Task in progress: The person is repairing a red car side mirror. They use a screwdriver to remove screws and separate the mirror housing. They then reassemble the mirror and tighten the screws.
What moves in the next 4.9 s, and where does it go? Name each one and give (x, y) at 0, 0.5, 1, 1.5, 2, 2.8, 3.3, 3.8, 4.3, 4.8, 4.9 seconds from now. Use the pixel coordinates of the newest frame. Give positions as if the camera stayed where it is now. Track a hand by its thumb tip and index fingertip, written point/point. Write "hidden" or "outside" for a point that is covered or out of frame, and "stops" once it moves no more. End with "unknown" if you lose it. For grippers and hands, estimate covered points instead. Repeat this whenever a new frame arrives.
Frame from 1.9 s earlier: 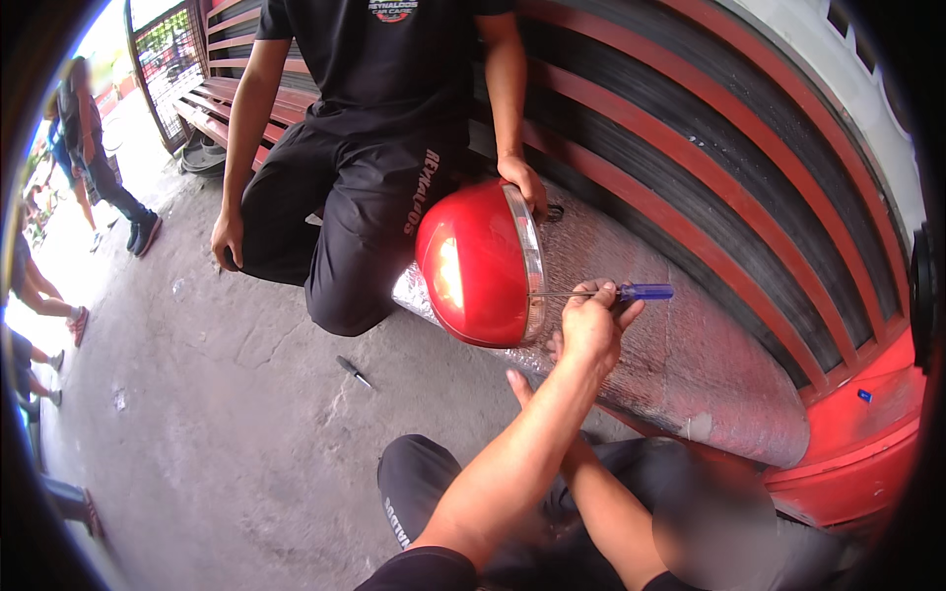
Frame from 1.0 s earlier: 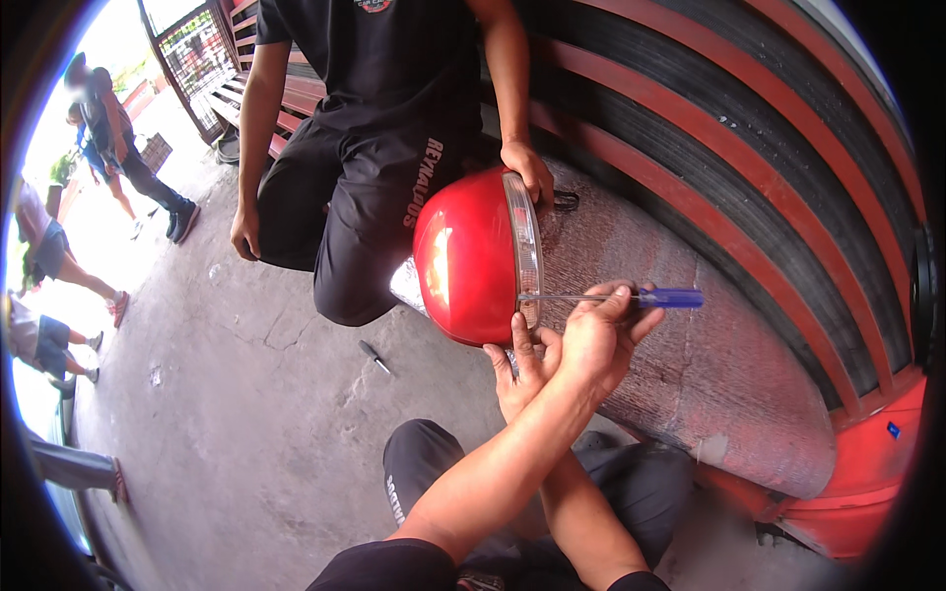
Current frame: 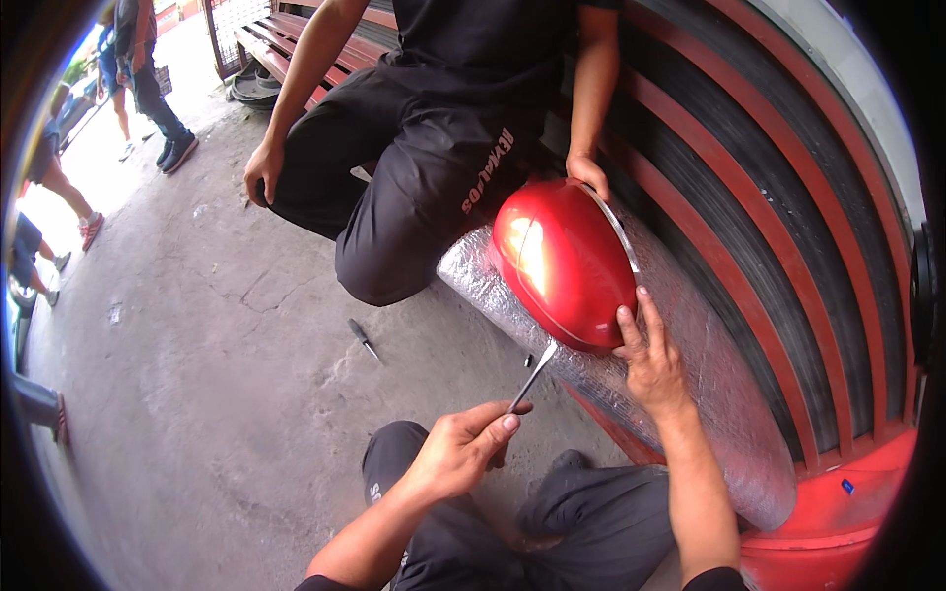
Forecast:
red car side mirror: (566, 264) (570, 264) (575, 265) (585, 256) (586, 258) (590, 256) (589, 257) (592, 255) (594, 253) (599, 248) (590, 247)
flat screwdriver with translucent blue handle: (514, 405) (453, 458) (462, 445) stops
left hand: (517, 417)/(531, 407) (454, 406)/(461, 400) (479, 405)/(459, 393) (613, 299)/(600, 293) (607, 295)/(603, 287) (616, 301)/(605, 288) (618, 305)/(604, 290) (625, 308)/(607, 290) (628, 303)/(607, 284) (626, 303)/(603, 281) (624, 301)/(599, 279)
right hand: (618, 346)/(621, 312) (626, 353)/(594, 291) (642, 341)/(617, 269) (647, 326)/(633, 245) (643, 323)/(623, 246) (643, 321)/(630, 249) (638, 319)/(611, 245) (557, 208)/(575, 176) (569, 215)/(582, 185) (575, 189)/(576, 175) (561, 183)/(566, 175)

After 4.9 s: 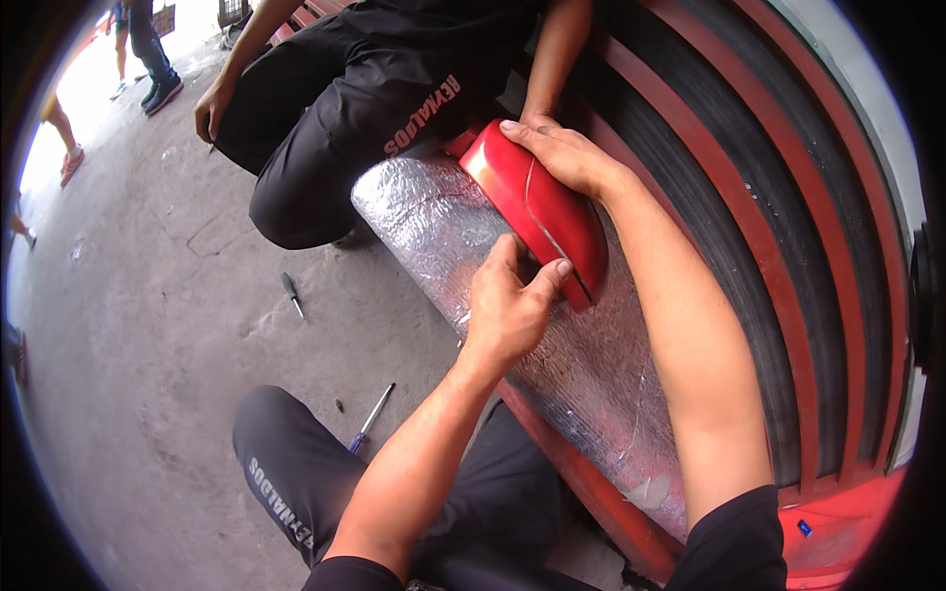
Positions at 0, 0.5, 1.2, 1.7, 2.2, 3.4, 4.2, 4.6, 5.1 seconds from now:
flat screwdriver with translucent blue handle: (371, 420) (371, 420) (371, 420) (371, 420) (371, 420) (501, 271) (507, 222) (504, 224) (506, 213)
left hand: (567, 264)/(541, 237) (571, 266)/(549, 236) (572, 270)/(553, 235) (578, 272)/(558, 251) (359, 351)/(346, 348) (476, 322)/(476, 280) (489, 271)/(493, 261) (493, 258)/(499, 237) (482, 267)/(487, 253)
right hand: (508, 124)/(522, 129) (525, 146)/(535, 134) (589, 298)/(595, 177) (605, 290)/(594, 173) (604, 291)/(582, 175) (588, 303)/(589, 180) (583, 300)/(585, 181) (582, 300)/(582, 181) (588, 305)/(583, 186)

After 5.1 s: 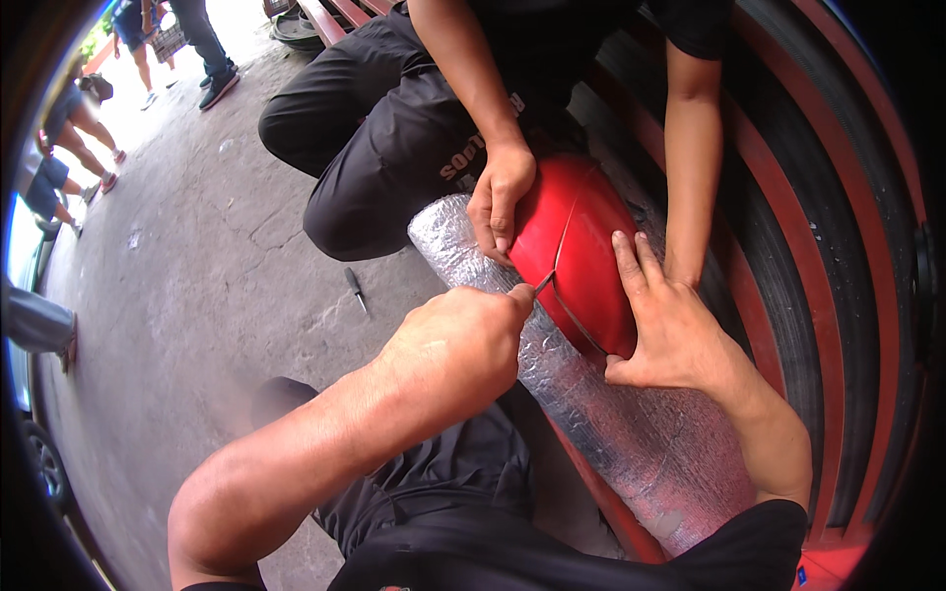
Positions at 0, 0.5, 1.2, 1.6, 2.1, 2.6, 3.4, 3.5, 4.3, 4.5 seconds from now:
red car side mirror: (576, 254) (579, 255) (578, 263) (576, 256) (577, 254) (577, 258) (584, 257) (580, 258) (593, 263) (594, 263)
flat screwdriver with translucent blue handle: (532, 294) (535, 289) (539, 303) (546, 296) (540, 294) (546, 282) (496, 417) (493, 454) (450, 441) (475, 408)
left hand: (512, 329)/(522, 307) (507, 326)/(517, 309) (518, 342)/(524, 324) (535, 338)/(536, 318) (513, 329)/(513, 309) (528, 323)/(529, 318) (523, 382)/(565, 324) (526, 444)/(574, 405) (470, 443)/(489, 390) (508, 402)/(539, 340)
right hand: (618, 357)/(629, 233) (623, 356)/(629, 233) (626, 364)/(629, 242) (625, 357)/(629, 235) (625, 362)/(626, 240) (624, 362)/(626, 240) (622, 359)/(625, 240) (623, 359)/(625, 240) (634, 361)/(632, 241) (637, 360)/(635, 236)

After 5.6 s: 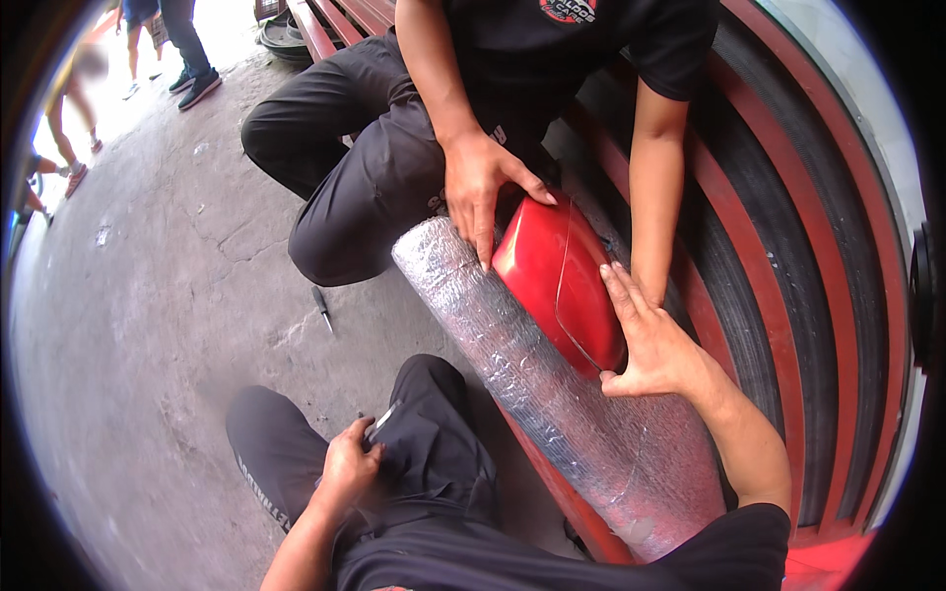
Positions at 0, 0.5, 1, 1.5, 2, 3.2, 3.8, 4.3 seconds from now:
flat screwdriver with translucent blue handle: (372, 430) (360, 418) (342, 413) (315, 405) stops
left hand: (374, 443)/(375, 427) (352, 401)/(351, 391) (515, 260)/(512, 215) (506, 293)/(481, 274) (526, 293)/(528, 295) (518, 297)/(524, 283) (403, 405)/(397, 388) (367, 404)/(363, 392)
right hand: (607, 375)/(614, 263) (591, 382)/(600, 267) (589, 379)/(594, 271) (602, 358)/(601, 262) (556, 226)/(554, 194) (576, 202)/(568, 201) (551, 388)/(576, 327) (576, 377)/(640, 324)

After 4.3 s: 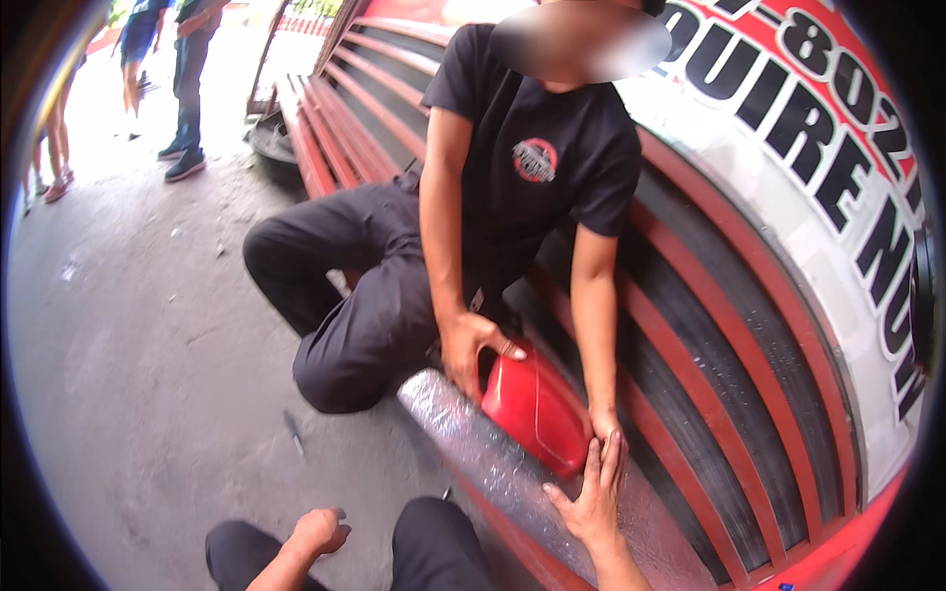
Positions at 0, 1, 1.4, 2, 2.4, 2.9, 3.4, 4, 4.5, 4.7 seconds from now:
red car side mirror: (537, 409) (509, 423) (529, 427) (550, 426) (543, 425) (535, 424) (538, 417) (549, 414) stops
left hand: (344, 525)/(338, 514) (411, 432)/(400, 423) (434, 441)/(422, 428) (498, 464)/(502, 438) (503, 440)/(520, 408) (503, 442)/(526, 408) (518, 442)/(541, 399) (531, 467)/(543, 426) (497, 438)/(502, 414) (487, 442)/(492, 421)
right hand: (549, 485)/(597, 437) (553, 429)/(571, 375) (570, 414)/(595, 369) (608, 423)/(622, 396) (600, 469)/(622, 447) (575, 483)/(609, 453) (582, 473)/(603, 456) (590, 476)/(614, 449) (591, 467)/(605, 447) (594, 465)/(607, 445)

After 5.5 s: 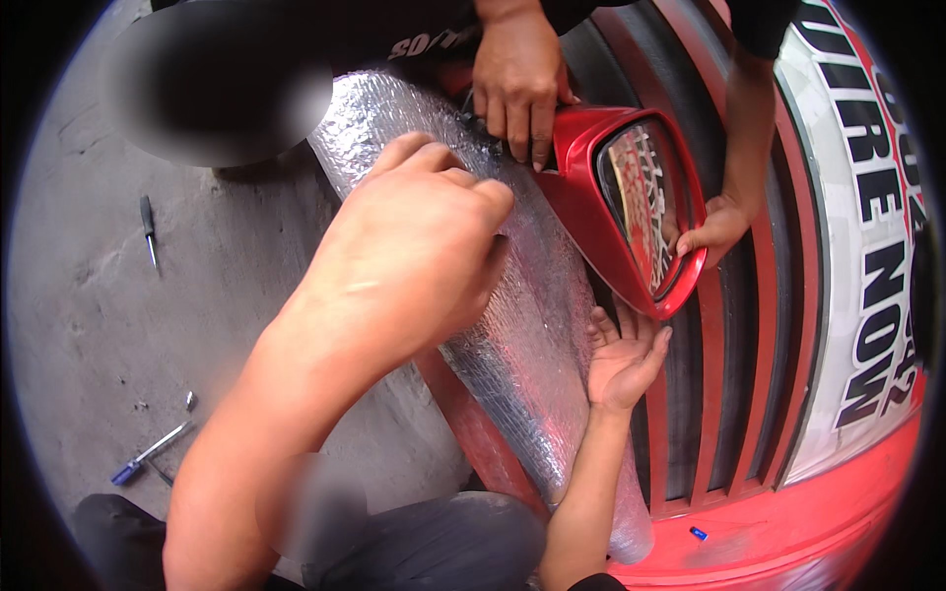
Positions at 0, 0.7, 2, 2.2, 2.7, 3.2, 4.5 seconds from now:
red car side mirror: (628, 207) outside stops
right hand: (670, 327)/(634, 295) (612, 329)/(589, 311) (539, 294)/(552, 278) (484, 329)/(524, 299) (491, 334)/(524, 304) (470, 369)/(509, 338) (485, 219)/(471, 137)

